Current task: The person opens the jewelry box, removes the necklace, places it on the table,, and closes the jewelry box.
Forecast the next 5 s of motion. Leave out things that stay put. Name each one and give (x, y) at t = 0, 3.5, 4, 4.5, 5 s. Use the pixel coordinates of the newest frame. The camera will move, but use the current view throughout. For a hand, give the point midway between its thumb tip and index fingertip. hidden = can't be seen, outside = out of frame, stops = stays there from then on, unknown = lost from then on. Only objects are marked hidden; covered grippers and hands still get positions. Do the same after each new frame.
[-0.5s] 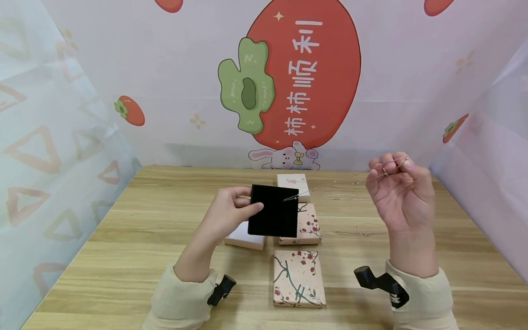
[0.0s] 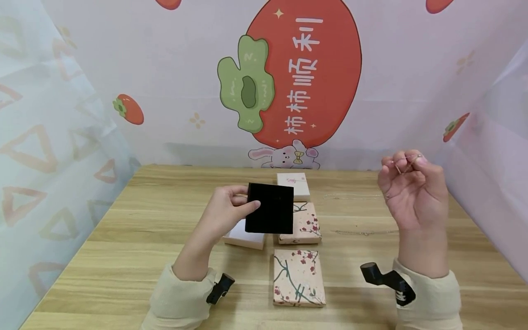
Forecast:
black foam insert: (270, 209) (244, 221) (237, 217) (235, 217) (233, 218)
thin chain necklace: (402, 171) (422, 271) stops
left hand: (255, 201) (227, 210) (221, 210) (219, 210) (216, 209)
right hand: (412, 160) (419, 239) (336, 207) (278, 212) (263, 219)

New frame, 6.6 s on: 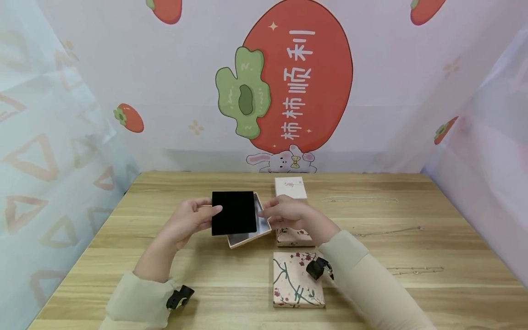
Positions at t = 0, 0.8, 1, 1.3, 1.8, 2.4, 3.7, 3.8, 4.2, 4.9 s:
black foam insert: (234, 213) (260, 205) (266, 206) (269, 209) (275, 207) (277, 207) (279, 205) (277, 205) (273, 209) (270, 211)
peach jewelry box base: (249, 225) (274, 211) (277, 208) (278, 209) (277, 209) (277, 208) (279, 205) (278, 206) (274, 211) (271, 212)
left hand: (214, 204) (243, 199) (249, 200) (253, 201) (260, 197) (266, 199) (257, 202) (257, 202) (259, 196) (257, 194)
right hand: (257, 214) (285, 206) (289, 206) (289, 207) (290, 207) (290, 206) (292, 204) (292, 204) (289, 209) (286, 211)

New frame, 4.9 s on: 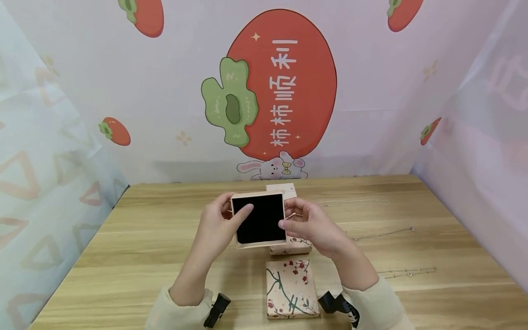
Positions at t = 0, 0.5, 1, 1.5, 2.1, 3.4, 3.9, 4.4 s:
black foam insert: (259, 218) (258, 219) (265, 213) (260, 215) (249, 224) (241, 225) (241, 227) (241, 232)
peach jewelry box base: (259, 220) (258, 221) (265, 214) (260, 216) (249, 225) (241, 226) (241, 228) (244, 232)
floral jewelry box lid: (292, 288) (292, 288) (292, 288) (292, 288) (292, 288) (287, 275) (287, 236) (272, 231)
left hand: (245, 202) (243, 206) (240, 204) (237, 206) (229, 213) (221, 216) (222, 218) (231, 222)
right hand: (275, 218) (274, 219) (281, 210) (290, 209) (289, 247) (281, 278) (283, 241) (268, 233)

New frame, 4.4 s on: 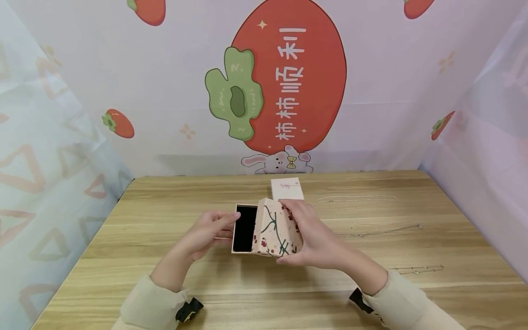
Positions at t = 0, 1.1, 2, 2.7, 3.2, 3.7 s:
peach jewelry box base: (248, 229) (257, 255) hidden hidden hidden hidden
floral jewelry box lid: (277, 229) (265, 233) (267, 231) (270, 229) (276, 232) hidden
left hand: (235, 218) (245, 224) (248, 224) (248, 220) (256, 225) unknown
right hand: (273, 231) (261, 235) (262, 230) (286, 220) (295, 220) unknown

